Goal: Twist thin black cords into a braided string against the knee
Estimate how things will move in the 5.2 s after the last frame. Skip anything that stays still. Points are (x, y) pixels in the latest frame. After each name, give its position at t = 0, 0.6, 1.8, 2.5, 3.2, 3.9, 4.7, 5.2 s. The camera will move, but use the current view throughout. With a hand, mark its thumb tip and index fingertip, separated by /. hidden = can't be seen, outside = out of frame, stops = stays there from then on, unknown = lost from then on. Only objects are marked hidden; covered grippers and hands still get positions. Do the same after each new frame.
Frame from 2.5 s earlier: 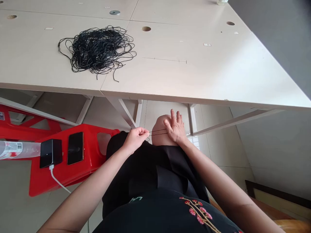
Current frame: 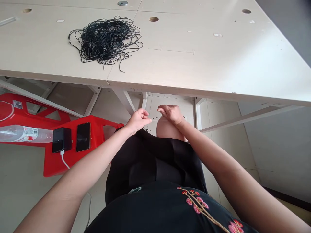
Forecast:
thin black two-strand cord: (157, 119) (167, 145) (174, 143) (171, 132) (173, 138) (174, 136) (161, 135) (171, 135)
left hand: (151, 121)/(147, 116) (161, 146)/(158, 141) (163, 146)/(161, 139) (165, 131)/(161, 125) (173, 144)/(171, 138) (155, 139)/(154, 134) (160, 137)/(158, 131) (165, 138)/(164, 139)
right hand: (158, 110)/(159, 109) (173, 139)/(180, 144) (186, 124)/(188, 131) (178, 137)/(174, 137) (176, 145)/(173, 142) (200, 133)/(198, 133) (164, 136)/(161, 133) (178, 131)/(179, 133)

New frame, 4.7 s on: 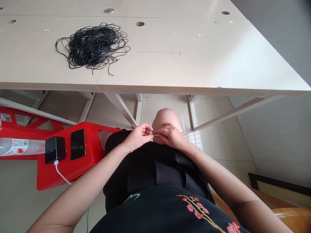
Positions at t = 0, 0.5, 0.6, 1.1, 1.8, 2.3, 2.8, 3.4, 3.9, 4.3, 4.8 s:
thin black two-strand cord: (155, 135) (165, 134) (165, 134) (165, 135) (162, 137) (154, 126) (150, 119) (150, 121) (162, 145) (169, 149) (172, 143)
left hand: (154, 136)/(152, 131) (160, 137)/(159, 138) (159, 138)/(159, 139) (159, 139)/(157, 141) (150, 139)/(148, 141) (144, 131)/(142, 132) (142, 124)/(140, 124) (143, 124)/(141, 125) (154, 145)/(152, 147) (161, 150)/(160, 151) (162, 145)/(160, 147)
right hand: (158, 135)/(155, 133) (172, 129)/(173, 131) (171, 128)/(172, 131) (171, 129)/(173, 131) (166, 142)/(175, 123) (159, 118)/(168, 105) (153, 106)/(159, 103) (154, 113)/(154, 112) (168, 143)/(171, 145) (177, 148)/(180, 152) (180, 134)/(184, 136)

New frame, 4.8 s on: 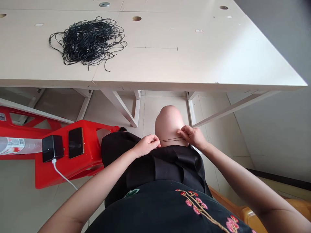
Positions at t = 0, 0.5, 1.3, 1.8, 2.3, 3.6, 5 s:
thin black two-strand cord: (170, 140) (170, 136) (162, 134) (162, 133) (164, 135) (167, 127) (178, 133)
left hand: (160, 142)/(158, 144) (157, 140)/(155, 141) (157, 137)/(154, 138) (161, 135)/(160, 136) (161, 135)/(163, 136) (165, 128)/(163, 129) (162, 134)/(161, 139)
right hand: (178, 130)/(181, 133) (181, 126)/(182, 116) (168, 132)/(167, 134) (166, 133)/(165, 136) (167, 136)/(167, 137) (168, 129)/(173, 132) (212, 133)/(215, 130)

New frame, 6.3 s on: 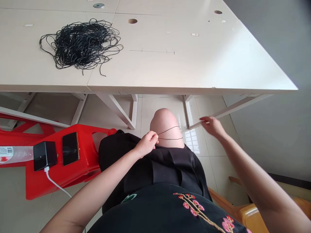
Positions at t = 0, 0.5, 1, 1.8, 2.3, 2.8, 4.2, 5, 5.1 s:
thin black two-strand cord: (169, 133) (170, 135) (160, 137) (151, 121) (148, 119) (165, 127) (159, 131) (156, 125) (156, 125)
left hand: (159, 136)/(157, 140) (160, 137)/(159, 142) (152, 139)/(150, 144) (144, 123)/(143, 125) (139, 120)/(139, 122) (153, 126)/(152, 129) (151, 133)/(150, 135) (149, 126)/(148, 129) (148, 124)/(147, 128)
right hand: (198, 126)/(197, 122) (192, 137)/(191, 138) (163, 136)/(172, 118) (154, 109)/(160, 104) (151, 106)/(156, 110) (173, 127)/(175, 132) (160, 120)/(166, 107) (156, 110)/(163, 102) (155, 110)/(162, 102)

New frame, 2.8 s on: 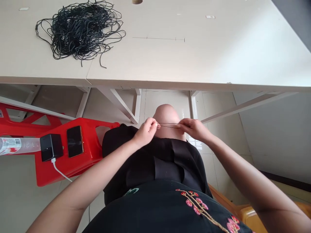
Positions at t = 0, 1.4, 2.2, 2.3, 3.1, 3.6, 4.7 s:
thin black two-strand cord: (168, 125) (162, 129) (159, 122) (159, 122) (158, 118) stops
left hand: (156, 124)/(155, 127) (154, 130)/(153, 133) (152, 123)/(150, 126) (151, 122)/(149, 125) (150, 118)/(149, 121) (149, 118)/(148, 120) (151, 121)/(150, 120)
right hand: (177, 126)/(179, 130) (164, 117)/(171, 104) (160, 107)/(167, 97) (159, 106)/(166, 97) (158, 100)/(163, 110) (160, 98)/(164, 108) (162, 97)/(165, 108)

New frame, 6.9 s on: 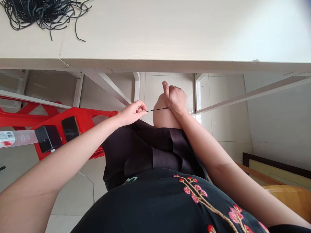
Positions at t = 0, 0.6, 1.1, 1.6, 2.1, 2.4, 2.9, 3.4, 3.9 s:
left hand: (147, 113)/(145, 112) (147, 109)/(147, 111) (147, 106)/(146, 113) (147, 108)/(146, 113) (148, 113)/(146, 112) (148, 108)/(146, 110) (151, 111)/(149, 115) stops

